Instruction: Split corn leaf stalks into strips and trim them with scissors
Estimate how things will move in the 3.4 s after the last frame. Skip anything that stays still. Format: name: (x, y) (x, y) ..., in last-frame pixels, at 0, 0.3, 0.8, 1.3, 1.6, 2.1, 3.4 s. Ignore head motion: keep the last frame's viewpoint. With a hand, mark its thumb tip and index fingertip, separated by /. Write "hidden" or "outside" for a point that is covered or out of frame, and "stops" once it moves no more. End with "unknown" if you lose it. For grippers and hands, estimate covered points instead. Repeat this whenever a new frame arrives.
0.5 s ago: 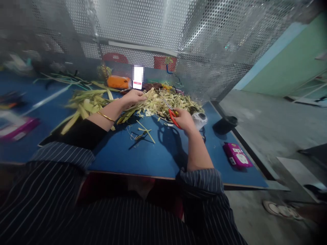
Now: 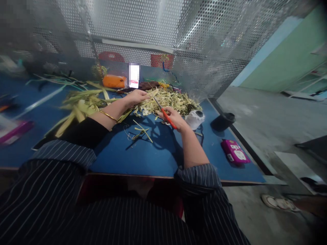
pale green corn leaf stalk: (133, 106) (134, 107) (133, 108) (136, 108) (137, 107) (140, 104) (162, 103)
scissors with red and yellow handles: (164, 113) (166, 112) (164, 113) (164, 113) (166, 111) (167, 112) (169, 124)
left hand: (154, 99)/(150, 101) (156, 104)/(153, 104) (153, 106)/(150, 105) (158, 104)/(153, 103) (159, 101)/(153, 100) (156, 96)/(155, 95) (159, 90)/(159, 94)
right hand: (157, 114)/(160, 113) (158, 112)/(161, 113) (157, 113)/(160, 111) (159, 111)/(161, 112) (159, 108)/(161, 114) (163, 109)/(166, 113) (159, 99)/(161, 103)

